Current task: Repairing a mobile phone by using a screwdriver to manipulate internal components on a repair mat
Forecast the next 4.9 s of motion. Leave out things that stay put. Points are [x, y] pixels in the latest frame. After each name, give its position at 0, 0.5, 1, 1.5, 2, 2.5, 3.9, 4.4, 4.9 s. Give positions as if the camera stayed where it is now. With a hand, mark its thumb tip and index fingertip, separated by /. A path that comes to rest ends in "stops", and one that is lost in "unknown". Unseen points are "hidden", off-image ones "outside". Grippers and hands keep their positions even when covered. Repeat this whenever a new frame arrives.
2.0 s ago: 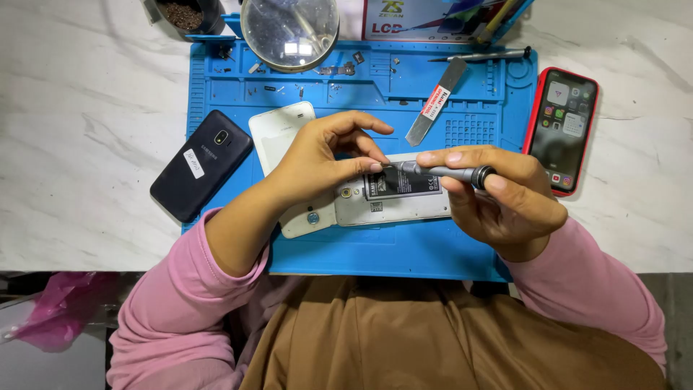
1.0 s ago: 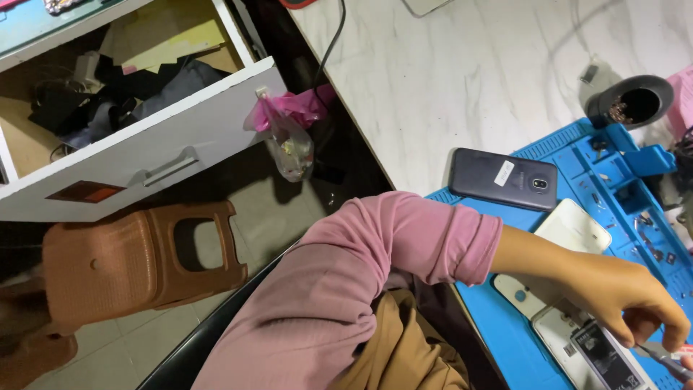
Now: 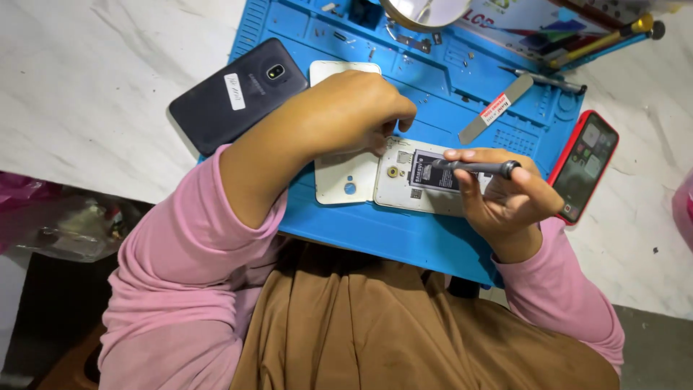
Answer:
grey precision screwdriver: [479, 167] [461, 183] [454, 188] [443, 189] [443, 202] [438, 210] [446, 195] [448, 195] [449, 189]
left hand: [375, 147]/[396, 133] [373, 164]/[384, 134] [384, 153]/[379, 124] [391, 86]/[382, 74] [387, 97]/[384, 97] [390, 95]/[391, 101] [434, 105]/[412, 97] [440, 88]/[416, 109] [450, 119]/[433, 130]
right hand: [459, 171]/[515, 178] [447, 189]/[495, 191] [443, 192]/[486, 193] [439, 196]/[475, 198] [420, 206]/[465, 218] [408, 212]/[457, 230] [428, 206]/[456, 204] [438, 202]/[464, 193] [438, 195]/[469, 185]

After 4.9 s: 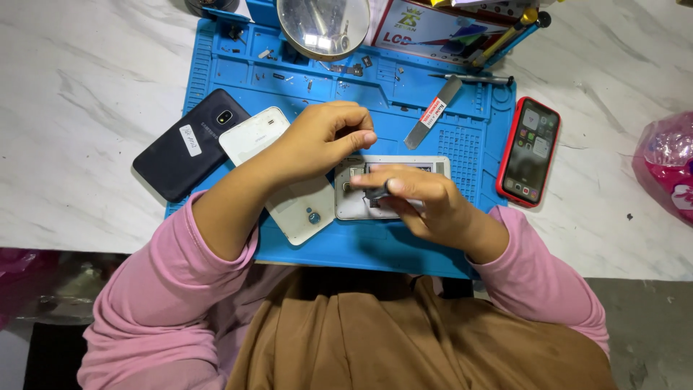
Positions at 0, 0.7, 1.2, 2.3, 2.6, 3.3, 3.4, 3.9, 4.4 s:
grey precision screwdriver: [376, 193] [381, 195] [378, 197] [458, 201] [469, 200] [465, 208] [464, 207] [459, 194] [405, 210]
left hand: [376, 132]/[365, 144] [372, 125]/[360, 144] [372, 126]/[361, 149] [390, 150]/[383, 172] [391, 154]/[385, 174] [391, 153]/[386, 176] [393, 155]/[386, 178] [391, 155]/[388, 176] [366, 109]/[376, 114]
right hand: [373, 200]/[386, 186] [368, 208]/[387, 190] [368, 206]/[384, 193] [429, 196]/[500, 234] [432, 196]/[524, 221] [429, 202]/[529, 243] [427, 201]/[524, 241] [425, 193]/[513, 220] [394, 221]/[411, 214]

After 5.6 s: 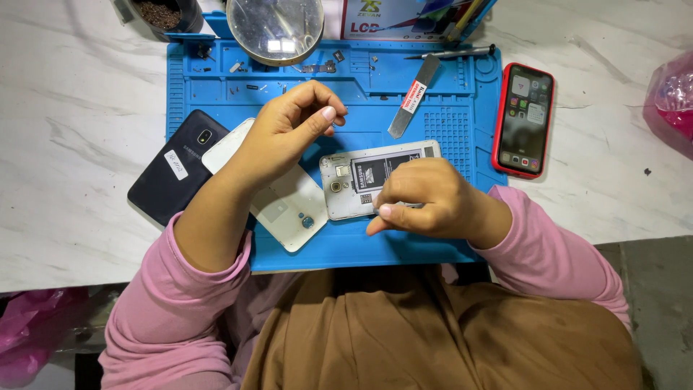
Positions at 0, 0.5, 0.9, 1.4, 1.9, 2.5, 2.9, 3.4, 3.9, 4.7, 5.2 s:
grey precision screwdriver: [381, 211] [371, 203] [379, 202] [372, 203] [373, 223] [368, 215] [369, 217] [371, 223] [368, 205] [438, 198] [433, 201]
left hand: [334, 109]/[345, 112] [330, 107]/[343, 108] [323, 120]/[329, 118] [323, 121]/[327, 118] [324, 116]/[325, 116] [323, 120]/[324, 118] [329, 118]/[327, 116] [327, 125]/[332, 114] [337, 117]/[330, 122] [365, 144]/[369, 164] [366, 144]/[371, 163]
right hand: [370, 224]/[375, 215] [380, 212]/[363, 207] [375, 208]/[372, 199] [372, 212]/[371, 208] [372, 223]/[369, 227] [378, 220]/[363, 222] [378, 222]/[366, 224] [369, 224]/[362, 230] [369, 215]/[356, 194] [422, 200]/[473, 220] [424, 202]/[464, 229]

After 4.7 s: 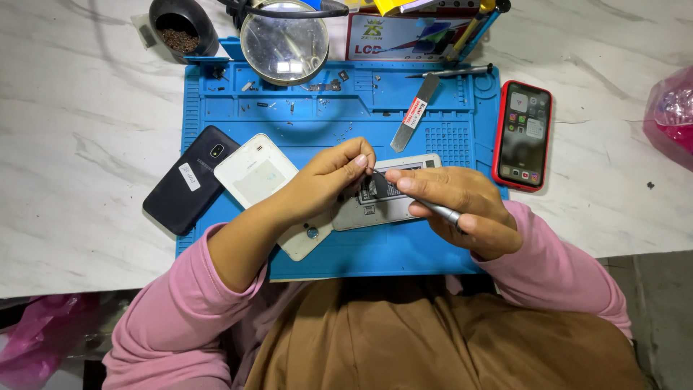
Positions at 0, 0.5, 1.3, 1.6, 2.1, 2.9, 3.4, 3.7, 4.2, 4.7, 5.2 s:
grey precision screwdriver: [431, 205] [427, 208] [428, 191] [388, 209] [362, 218] [353, 220] [332, 229] [332, 229] [311, 267] [338, 210] [339, 210]
left hand: [366, 156]/[370, 175] [367, 156]/[372, 174] [362, 148]/[376, 159] [335, 115]/[351, 116] [338, 117]/[350, 120] [337, 117]/[349, 120] [334, 114]/[346, 115] [333, 114]/[341, 116] [321, 122]/[322, 118] [325, 135]/[330, 125] [330, 131]/[331, 132]
right hand: [417, 207]/[462, 224] [420, 210]/[455, 234] [414, 197]/[459, 193] [383, 218]/[411, 202] [354, 228]/[371, 216] [345, 230]/[357, 219] [335, 232]/[332, 230] [331, 235]/[330, 229] [310, 268]/[297, 269] [336, 220]/[329, 207] [341, 220]/[334, 215]

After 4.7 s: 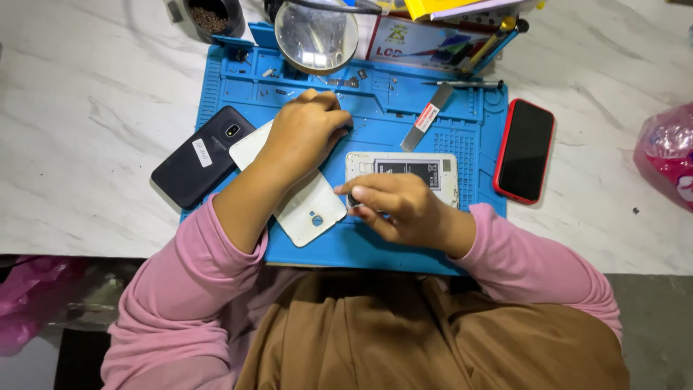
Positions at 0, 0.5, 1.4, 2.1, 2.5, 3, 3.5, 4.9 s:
grey precision screwdriver: [353, 199] [356, 199] [358, 192] [353, 194] [353, 202] [352, 211] [345, 230] [345, 201]
right hand: [350, 210]/[346, 195] [355, 210]/[352, 203] [361, 201]/[364, 191] [362, 205]/[358, 197] [352, 211]/[343, 204] [359, 213]/[342, 215] [356, 230]/[340, 233] [345, 217]/[346, 201]

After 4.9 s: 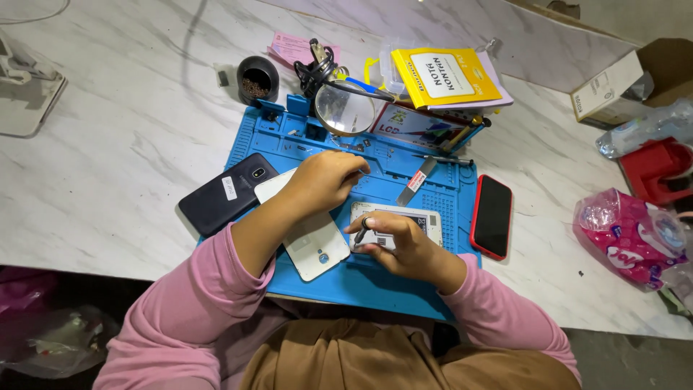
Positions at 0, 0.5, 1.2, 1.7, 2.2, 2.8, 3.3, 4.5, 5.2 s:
grey precision screwdriver: [363, 230] [368, 233] hidden hidden [438, 212] [441, 207] [439, 203] [404, 204] [397, 206]
left hand: [358, 176]/[365, 173] [354, 175]/[372, 169] [368, 185]/[375, 179] [364, 188]/[378, 188] [379, 201]/[388, 195] [384, 203]/[392, 195] [383, 205]/[392, 197] [351, 208]/[348, 202] [359, 199]/[358, 198]
right hand: [359, 246]/[366, 228] [360, 245]/[366, 232] [357, 244]/[358, 233] [360, 246]/[363, 235] [414, 217]/[460, 214] [415, 212]/[464, 206] [412, 212]/[462, 196] [388, 210]/[421, 190] [389, 213]/[423, 189]

